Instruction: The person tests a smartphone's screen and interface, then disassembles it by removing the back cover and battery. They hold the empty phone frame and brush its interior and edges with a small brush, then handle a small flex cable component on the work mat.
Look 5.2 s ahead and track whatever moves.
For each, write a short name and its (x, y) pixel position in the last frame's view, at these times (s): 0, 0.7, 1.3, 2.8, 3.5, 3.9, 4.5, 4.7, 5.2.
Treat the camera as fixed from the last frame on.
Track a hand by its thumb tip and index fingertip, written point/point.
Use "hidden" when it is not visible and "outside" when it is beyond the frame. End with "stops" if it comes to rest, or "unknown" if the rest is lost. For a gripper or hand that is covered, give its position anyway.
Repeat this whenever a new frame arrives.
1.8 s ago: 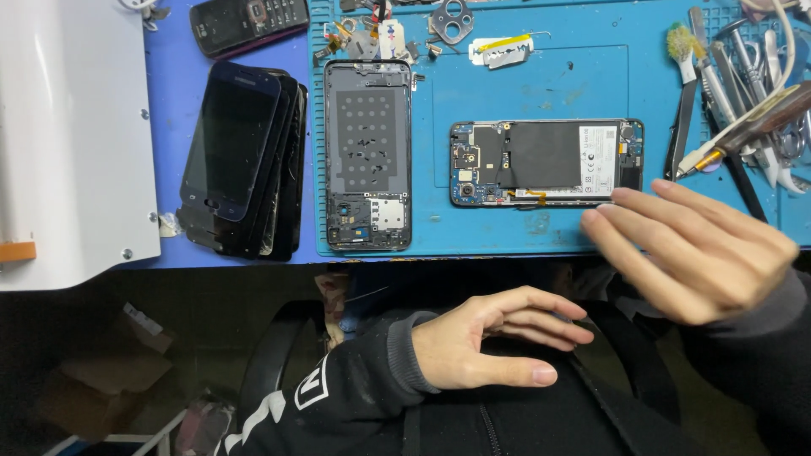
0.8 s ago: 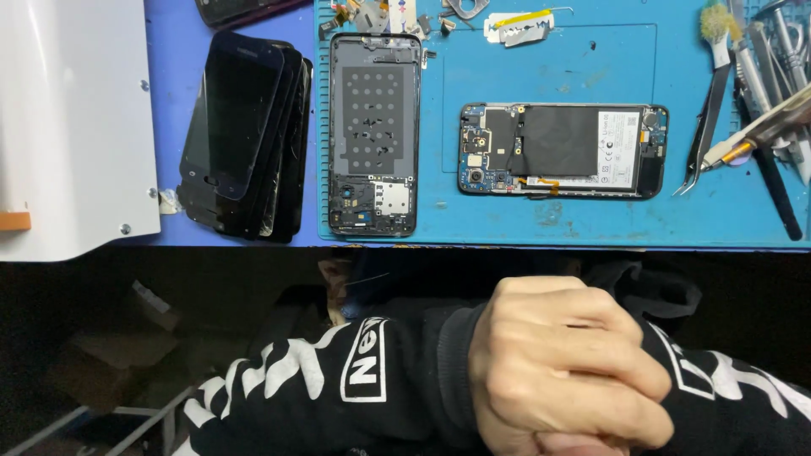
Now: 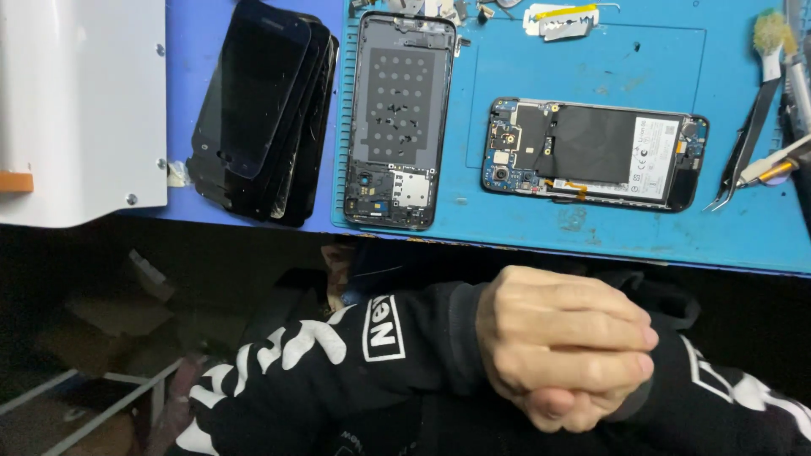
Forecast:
left hand: (585, 383)/(624, 360) (543, 305)/(593, 296) (554, 314)/(583, 303) (600, 273)/(589, 182) (600, 273)/(588, 199) (603, 276)/(594, 191) (595, 254)/(571, 148) (592, 247)/(546, 138) (601, 241)/(546, 125)
right hand: (609, 426)/(584, 395) (687, 275)/(723, 283) (686, 209)/(683, 183) (763, 176)/outside (686, 193)/(709, 139) (722, 178)/(757, 133) (677, 191)/(690, 153) (674, 179)/(690, 142) (588, 109)/(594, 95)

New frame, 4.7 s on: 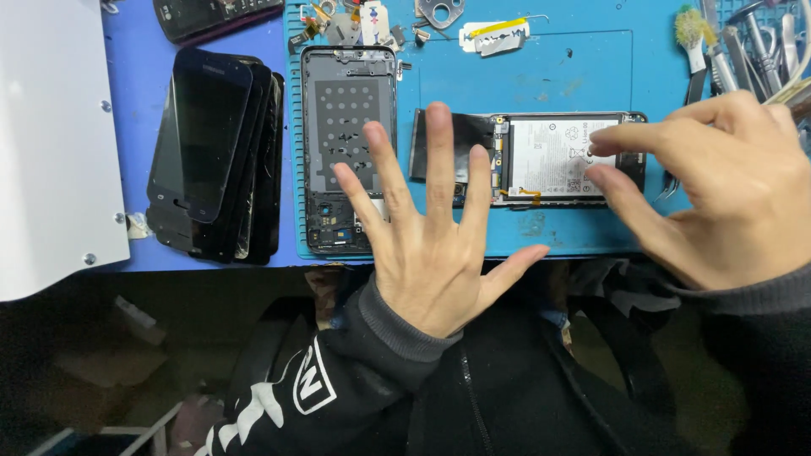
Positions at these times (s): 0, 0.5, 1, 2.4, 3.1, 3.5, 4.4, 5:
left hand: (540, 249)/(477, 152) (546, 242)/(475, 140) (545, 243)/(468, 146) (550, 249)/(467, 143) stops
right hand: (599, 175)/(605, 140) (510, 121)/(512, 108) (498, 128)/(497, 117) (540, 85)/(541, 56) (508, 124)/(535, 106) (516, 121)/(545, 89) (518, 117)/(542, 100) (509, 126)/(534, 104)

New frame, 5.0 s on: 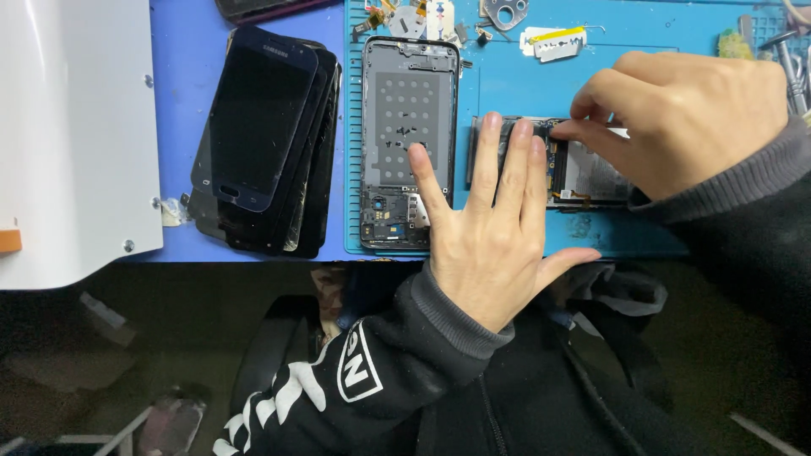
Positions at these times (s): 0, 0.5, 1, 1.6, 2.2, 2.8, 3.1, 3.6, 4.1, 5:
left hand: (595, 260)/(529, 141) (594, 259)/(531, 142) (592, 258)/(528, 148) (591, 260)/(529, 149) (597, 261)/(531, 138) (595, 261)/(531, 140) (596, 266)/(539, 136) (584, 236)/(537, 103) (586, 188)/(554, 99) (644, 309)/(646, 254)
right hand: (567, 133)/(596, 114) (565, 137)/(599, 106) (544, 124)/(572, 110) (547, 126)/(568, 113) (581, 137)/(581, 101) (575, 126)/(587, 109) (617, 134)/(630, 113) (721, 192)/(726, 172) (705, 208)/(707, 195) (676, 226)/(678, 215)

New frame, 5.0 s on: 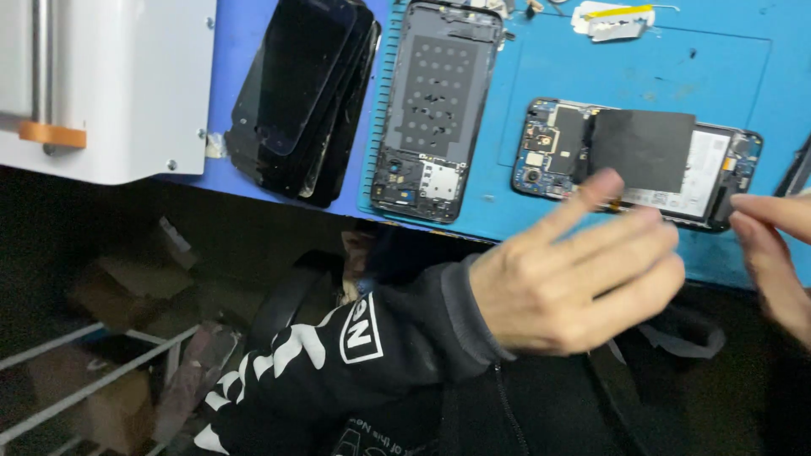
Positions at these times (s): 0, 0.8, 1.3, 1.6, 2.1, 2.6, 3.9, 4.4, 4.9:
small SIM card tray: hidden hidden hidden (411, 204) (411, 197) (561, 178) (563, 67) stops
left hand: (645, 309)/(658, 247) (522, 371)/(497, 350) (475, 423)/(437, 387) (486, 433)/(443, 384) (504, 429)/(458, 372) (508, 426)/(454, 375) (419, 253)/(423, 236) (547, 213)/(561, 101) (546, 196)/(624, 37)
right hand: (736, 241)/(741, 228) (527, 376)/(483, 343) (457, 285)/(437, 244) (421, 206)/(415, 175) (426, 203)/(433, 183) (578, 190)/(581, 160) (725, 224)/(791, 118) (679, 222)/(713, 98) (665, 218)/(704, 83)

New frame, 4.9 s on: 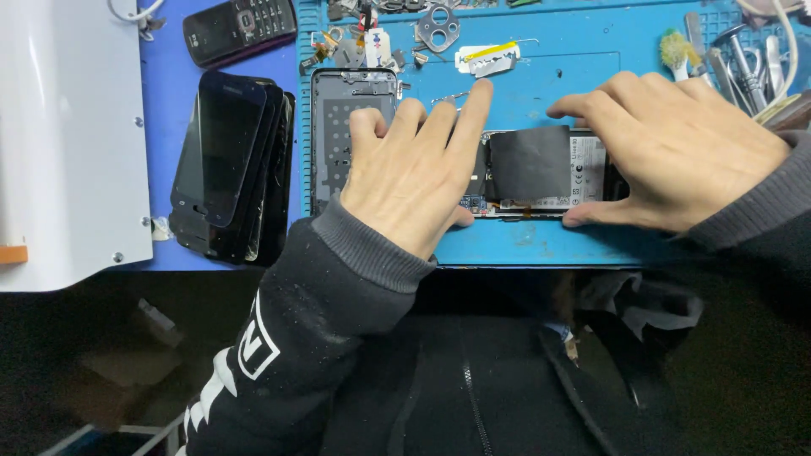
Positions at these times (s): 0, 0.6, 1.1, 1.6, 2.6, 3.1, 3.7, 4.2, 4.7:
opened smartphone with battery and black foil flap: (532, 172) (529, 177) (546, 156) (541, 152) (551, 143) (530, 137) (509, 120) (359, 190) (359, 190)
left hand: (466, 220)/(478, 84) (471, 221)/(480, 81) (456, 167)/(438, 36) (425, 107)/(415, 121) (431, 113)/(420, 133) (414, 139)/(405, 160) (267, 235)/(246, 236) (268, 268)/(254, 258) (293, 251)/(300, 222)
right hand: (577, 216)/(570, 100) (585, 232)/(551, 113) (605, 194)/(572, 93) (608, 178)/(574, 86) (621, 175)/(598, 78) (596, 162)/(574, 66) (594, 144)/(570, 53) (483, 157)/(436, 116) (416, 193)/(377, 175)

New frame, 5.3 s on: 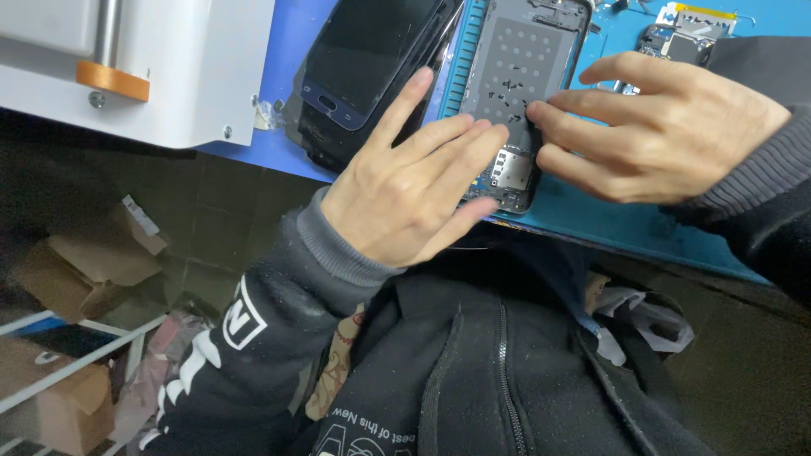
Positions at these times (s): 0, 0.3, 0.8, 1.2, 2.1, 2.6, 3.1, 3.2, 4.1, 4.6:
left hand: (477, 199)/(495, 126) (470, 206)/(508, 95) (467, 185)/(508, 100) (466, 194)/(509, 97) (465, 196)/(512, 92) (468, 199)/(502, 118) (470, 195)/(497, 103) (470, 195)/(497, 101) (466, 200)/(502, 100) (463, 198)/(510, 91)
right hand: (583, 154)/(562, 134) (581, 149)/(563, 131) (578, 148)/(564, 132) (572, 150)/(563, 133) (517, 213)/(529, 144) (509, 232)/(535, 154) (509, 222)/(536, 146) (509, 221)/(536, 147) (508, 231)/(527, 152) (512, 229)/(537, 162)

